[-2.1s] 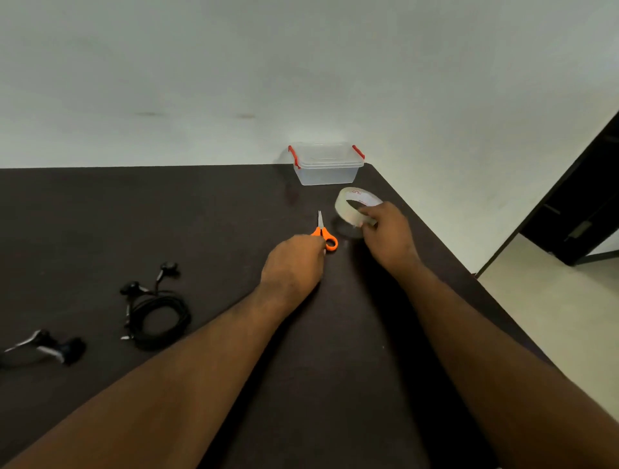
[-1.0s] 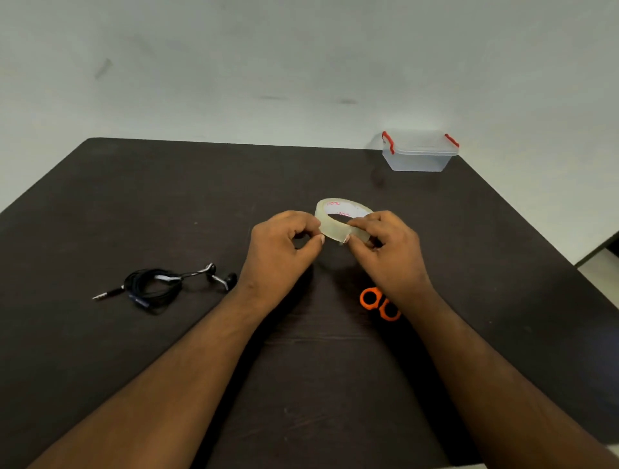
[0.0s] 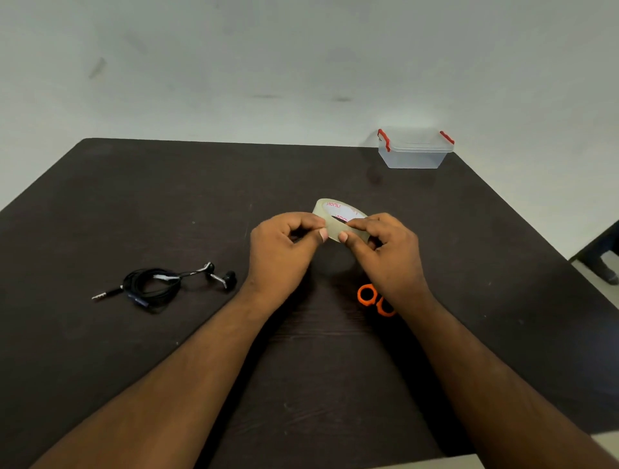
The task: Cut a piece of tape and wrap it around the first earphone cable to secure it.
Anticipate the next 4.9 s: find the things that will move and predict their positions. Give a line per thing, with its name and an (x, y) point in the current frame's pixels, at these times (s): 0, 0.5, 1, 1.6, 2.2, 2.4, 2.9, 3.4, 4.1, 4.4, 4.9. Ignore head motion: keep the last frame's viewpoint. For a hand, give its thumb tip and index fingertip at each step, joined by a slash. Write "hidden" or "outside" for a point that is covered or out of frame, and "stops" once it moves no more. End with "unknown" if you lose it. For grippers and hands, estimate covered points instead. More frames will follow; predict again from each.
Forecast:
roll of clear tape: (339, 219) (351, 218) (350, 210) (361, 214) (353, 220) stops
orange-handled scissors: (376, 297) (376, 297) (376, 297) (376, 297) (376, 297) (378, 304) (396, 288) (330, 202) (304, 206) (304, 208) (309, 207)
left hand: (321, 230)/(324, 224) (287, 203)/(286, 203) (288, 208)/(282, 194) (265, 205)/(261, 204) (273, 210)/(268, 210) (267, 208)/(264, 210) (263, 203)/(261, 206) (265, 203)/(263, 199) (264, 202)/(262, 198) (263, 203)/(261, 200) (236, 187)/(233, 188)
right hand: (344, 232)/(347, 219) (342, 232)/(372, 229) (348, 230)/(360, 226) (378, 238)/(374, 222) (368, 249)/(386, 257) (362, 291)/(396, 289) (418, 286)/(422, 283) (349, 211)/(352, 181) (311, 213)/(328, 191) (315, 210)/(327, 192) (326, 210)/(337, 200)

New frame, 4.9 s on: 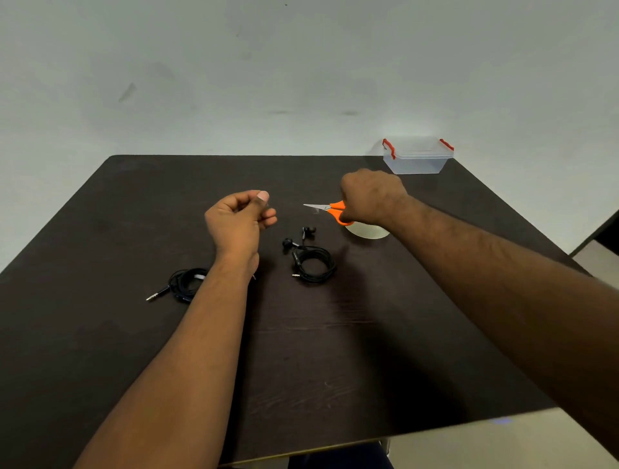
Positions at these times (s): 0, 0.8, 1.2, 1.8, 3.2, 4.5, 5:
orange-handled scissors: (333, 210) (357, 251) (354, 260) stops
coiled black and silver earphones: (188, 285) (188, 285) (188, 285) (188, 285) (216, 270) (244, 243) (245, 241)
piece of clear tape: (270, 203) (291, 210) (300, 212) (310, 223) (233, 237) (247, 240) (250, 234)
left hand: (265, 194)/(263, 195) (285, 204)/(287, 203) (297, 202)/(298, 198) (309, 218)/(295, 171) (207, 264)/(211, 270) (239, 226)/(249, 223) (248, 230)/(234, 204)
right hand: (345, 213)/(355, 204) (377, 276)/(383, 265) (366, 253)/(376, 259) (310, 223)/(310, 217) (234, 234)/(229, 234) (245, 237)/(242, 240) (249, 229)/(244, 229)

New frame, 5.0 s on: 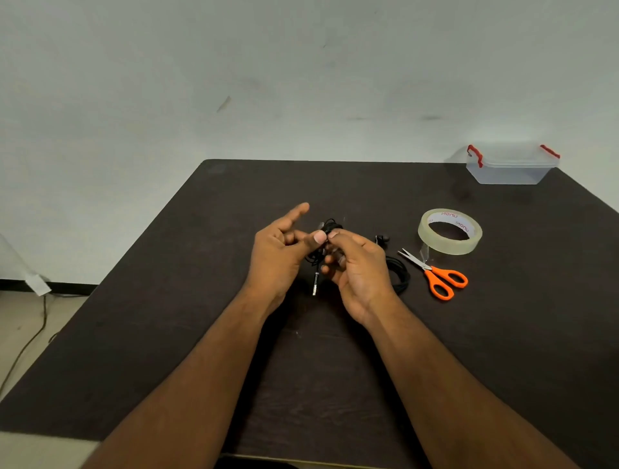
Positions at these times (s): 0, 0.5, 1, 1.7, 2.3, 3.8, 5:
coiled black and silver earphones: (322, 245) (324, 239) (330, 240) (318, 254) (321, 257) (305, 260) (316, 258)
piece of clear tape: (327, 239) (325, 232) (327, 236) (325, 241) (322, 238) (305, 230) (316, 240)
left hand: (325, 235)/(313, 209) (321, 231)/(317, 222) (310, 246)/(319, 227) (307, 247)/(319, 235) (316, 241)/(320, 230) (304, 240)/(303, 235) (309, 243)/(310, 247)
right hand: (327, 234)/(322, 233) (324, 233)/(319, 232) (324, 236)/(322, 237) (329, 240)/(350, 241) (320, 248)/(323, 220) (311, 249)/(309, 234) (322, 248)/(317, 223)

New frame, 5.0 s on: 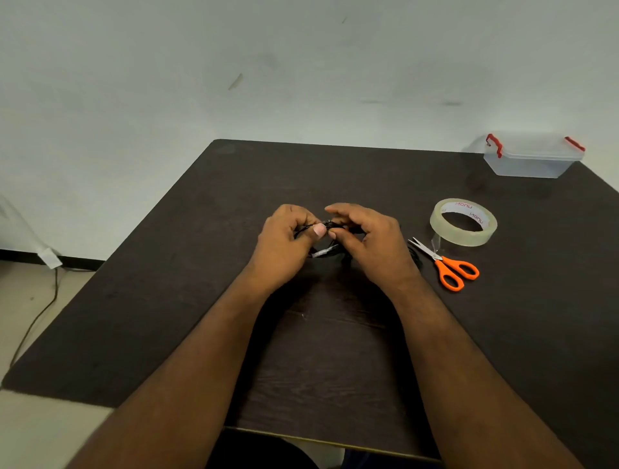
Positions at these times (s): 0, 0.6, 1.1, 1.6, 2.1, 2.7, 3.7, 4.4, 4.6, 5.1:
coiled black and silver earphones: (326, 241) (313, 245) (321, 244) (323, 247) (322, 243) (323, 237) (321, 247) (325, 246) (328, 247) (330, 245)
left hand: (319, 227)/(319, 231) (318, 223)/(326, 231) (314, 225)/(325, 225) (331, 230)/(333, 224) (324, 221)/(324, 217) (320, 220)/(313, 214) (326, 233)/(327, 224) (327, 245)/(320, 250) (327, 234)/(314, 247) (439, 231)/(429, 230)
right hand: (332, 232)/(328, 206) (324, 233)/(322, 227) (330, 228)/(330, 226) (324, 233)/(333, 208) (322, 230)/(331, 202) (325, 230)/(330, 222) (328, 234)/(325, 225) (331, 238)/(325, 232) (368, 223)/(364, 216) (452, 237)/(450, 228)

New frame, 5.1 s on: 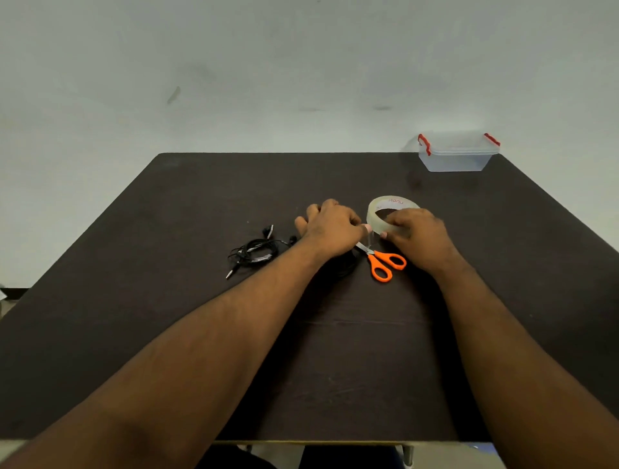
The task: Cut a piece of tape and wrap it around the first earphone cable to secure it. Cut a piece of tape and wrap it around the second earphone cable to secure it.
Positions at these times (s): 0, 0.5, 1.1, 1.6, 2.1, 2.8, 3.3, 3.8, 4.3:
roll of clear tape: (393, 215) (401, 197) (388, 212) (382, 209) (382, 209) (387, 210) (385, 211) (391, 211) (396, 209)
orange-handled scissors: (380, 260) (380, 260) (380, 260) (379, 238) (393, 244) stops
left hand: (370, 227)/(364, 227) (379, 221)/(368, 222) (372, 227)/(368, 226) (371, 225)/(360, 218) (357, 222)/(353, 221) (325, 206)/(324, 206) (294, 206)/(305, 208) (353, 227)/(349, 206) (326, 218)/(317, 221)
right hand: (384, 232)/(383, 223) (395, 215)/(394, 201) (387, 220)/(396, 208) (381, 252)/(388, 252) (392, 249)/(405, 250) (399, 218)/(385, 209) (383, 229)/(388, 215) (390, 230)/(392, 218) (394, 229)/(397, 220)

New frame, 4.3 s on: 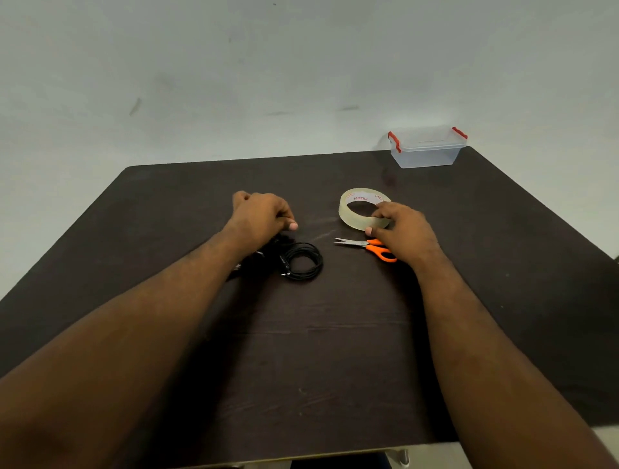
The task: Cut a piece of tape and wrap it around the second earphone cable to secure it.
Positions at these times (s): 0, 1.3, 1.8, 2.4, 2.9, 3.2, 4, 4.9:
roll of clear tape: (365, 209) (342, 214) stops
orange-handled scissors: (371, 248) (339, 206) (323, 217) (315, 214) (335, 238) (357, 261) hidden hidden
piece of clear tape: hidden hidden hidden hidden (266, 196) (282, 224) (285, 251) (308, 217)
left hand: (297, 223)/(287, 227) (284, 208)/(277, 210) (282, 207)/(274, 209) (280, 207)/(277, 209) (268, 194)/(264, 204) (279, 228)/(278, 234) (292, 252)/(291, 245) (325, 271)/(314, 260)
right hand: (367, 229)/(369, 219) (351, 220)/(349, 183) (329, 225)/(338, 199) (322, 219)/(324, 199) (345, 246)/(354, 237) (368, 269)/(381, 274) (289, 252)/(285, 242) (316, 215)/(312, 217)

